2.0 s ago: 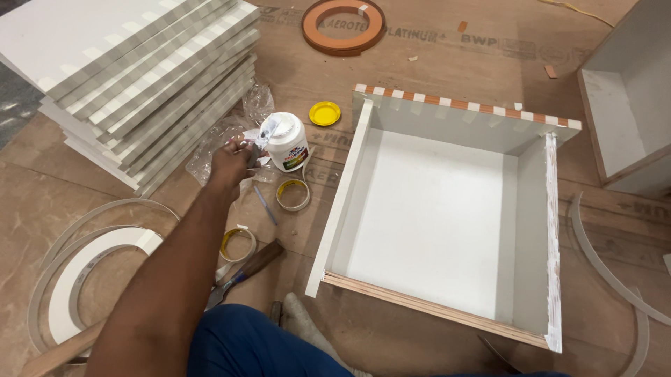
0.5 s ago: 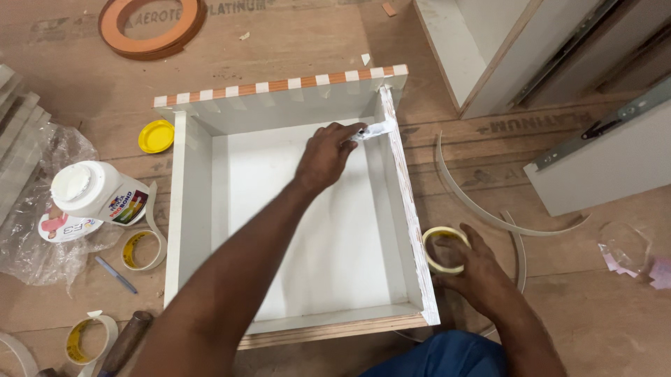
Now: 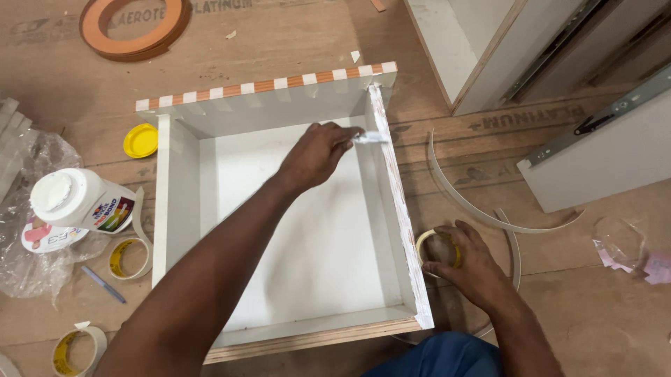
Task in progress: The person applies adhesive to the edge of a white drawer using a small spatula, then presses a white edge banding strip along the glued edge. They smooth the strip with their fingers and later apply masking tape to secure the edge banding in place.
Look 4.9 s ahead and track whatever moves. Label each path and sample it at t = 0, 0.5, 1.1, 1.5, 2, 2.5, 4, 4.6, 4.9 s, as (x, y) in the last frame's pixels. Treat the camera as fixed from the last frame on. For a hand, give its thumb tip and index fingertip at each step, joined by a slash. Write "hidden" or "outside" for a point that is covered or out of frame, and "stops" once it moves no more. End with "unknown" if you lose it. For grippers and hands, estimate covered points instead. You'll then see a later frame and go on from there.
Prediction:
small glue spatula: (367, 137) (357, 128) (363, 125) (365, 102) (369, 150) (377, 175) (44, 220) stops
left hand: (347, 138)/(357, 125) (337, 137)/(345, 119) (356, 138)/(355, 120) (356, 109)/(358, 100) (358, 157)/(363, 142) (361, 182)/(371, 172) (180, 216)/(140, 181) outside/(338, 287) (386, 374)/(374, 324)
right hand: (426, 268)/(439, 229) (429, 253)/(444, 226) (432, 251)/(440, 230) (433, 247)/(442, 232) (433, 244)/(441, 231) (441, 243)/(446, 229) (436, 234)/(439, 208) (408, 258)/(354, 208) (503, 212)/(502, 197)

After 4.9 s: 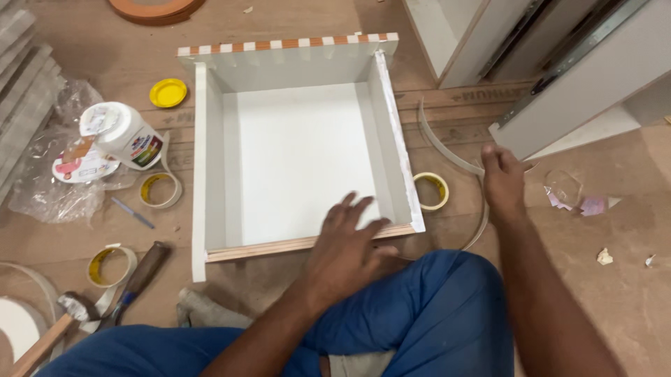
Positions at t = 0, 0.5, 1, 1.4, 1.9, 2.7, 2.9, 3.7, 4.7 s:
white edge banding strip: (464, 164) (519, 111) (424, 139) (400, 151) (398, 150) (397, 149) (398, 148) (397, 150) (401, 144)
left hand: (396, 254)/(385, 225) (402, 214)/(399, 196) (417, 63)/(407, 54) (398, 91)/(383, 75) (398, 88)/(384, 64) (395, 81)/(382, 59) (396, 80)/(383, 58) (397, 85)/(383, 61) (438, 145)/(407, 107)
right hand: (486, 150)/(486, 144) (518, 144)/(521, 141) (441, 180)/(435, 169) (420, 191)/(426, 173) (415, 193)/(428, 176) (416, 193)/(428, 175) (416, 195)/(427, 176) (410, 201)/(422, 180) (410, 197)/(421, 184)

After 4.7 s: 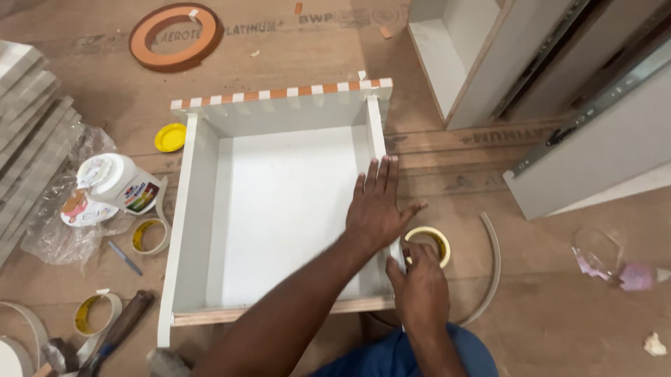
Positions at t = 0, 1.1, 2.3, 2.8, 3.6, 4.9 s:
cream masking tape roll: (427, 247) (427, 247) (427, 247) (427, 247) (427, 247) (240, 266)
white edge banding strip: (387, 199) (389, 200) (391, 196) (400, 207) (364, 206) (364, 206)
left hand: (424, 203)/(393, 160) (407, 305)/(382, 232) (404, 296)/(356, 251) (404, 292)/(356, 244) (286, 318)/(273, 268) (176, 287)/(189, 282)
right hand: (391, 261)/(404, 245) (403, 270)/(409, 253) (370, 110)/(382, 117) (381, 144)/(396, 152) (359, 271)/(376, 244) (261, 301)/(261, 289)

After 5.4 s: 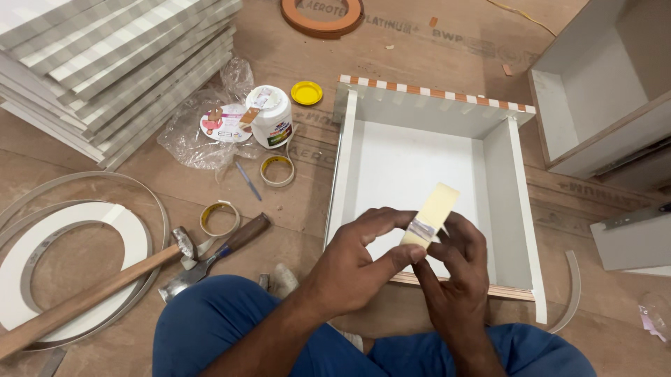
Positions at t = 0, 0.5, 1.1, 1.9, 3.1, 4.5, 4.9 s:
cream masking tape roll: (430, 218) (427, 211) (420, 211) (430, 231) (415, 240) (412, 249) (414, 249)
left hand: (418, 251)/(422, 221) (413, 259)/(418, 223) (411, 257)/(401, 208) (401, 251)/(411, 233) (392, 255)/(398, 206) (399, 265)/(409, 212) (398, 264)/(408, 210)
right hand: (414, 256)/(421, 241) (475, 233)/(517, 169) (432, 240)/(449, 176) (445, 227)/(453, 187) (434, 267)/(442, 222) (429, 281)/(448, 250) (434, 282)/(455, 244)

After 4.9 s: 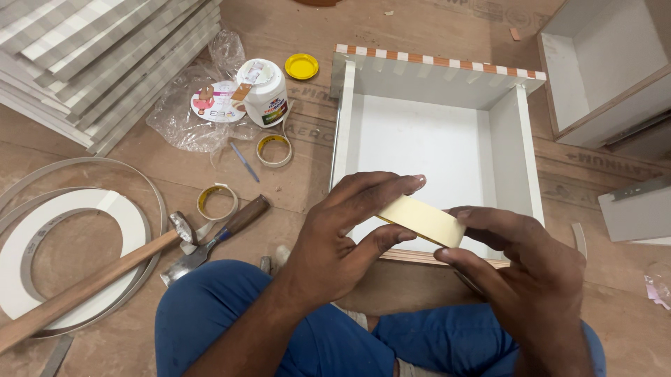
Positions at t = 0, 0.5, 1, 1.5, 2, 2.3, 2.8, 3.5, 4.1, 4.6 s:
cream masking tape roll: (421, 221) (414, 216) (410, 216) (409, 218) (413, 219) (426, 214) (419, 215) (432, 222) (426, 205) (400, 186)
left hand: (406, 237)/(417, 179) (403, 233)/(412, 176) (401, 231)/(409, 177) (403, 232)/(410, 180) (410, 235)/(406, 168) (419, 257)/(422, 207) (432, 269)/(425, 206) (425, 285)/(447, 210) (432, 270)/(439, 239) (411, 247)/(424, 218)
right hand: (444, 255)/(466, 214) (436, 246)/(454, 222) (434, 242)/(452, 213) (434, 243)/(452, 224) (456, 237)/(462, 194) (462, 213)/(460, 176) (432, 239)/(442, 176) (478, 180)/(440, 163) (473, 196)/(460, 162) (436, 227)/(459, 205)

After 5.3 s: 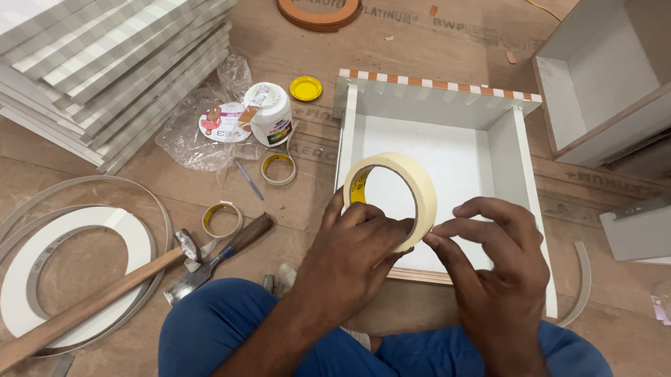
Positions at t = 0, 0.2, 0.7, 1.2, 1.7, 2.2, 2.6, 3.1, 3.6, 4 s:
cream masking tape roll: (390, 202) (385, 203) (354, 198) (316, 125) (317, 114) (315, 126) (322, 143) (323, 145) (317, 162) (322, 135)
left hand: (401, 257)/(413, 224) (400, 253)/(408, 222) (371, 240)/(365, 227) (342, 131)/(330, 134) (329, 110)/(320, 123) (333, 116)/(322, 129) (347, 129)/(328, 138) (343, 128)/(329, 135) (333, 142)/(324, 150) (332, 141)/(325, 148)
right hand: (431, 238)/(444, 225) (429, 228)/(438, 215) (389, 207)/(391, 197) (383, 119)/(377, 131) (368, 110)/(373, 117) (368, 119)/(371, 124) (356, 129)/(358, 132) (343, 115)/(367, 97) (344, 122)/(367, 93) (344, 133)/(345, 137)

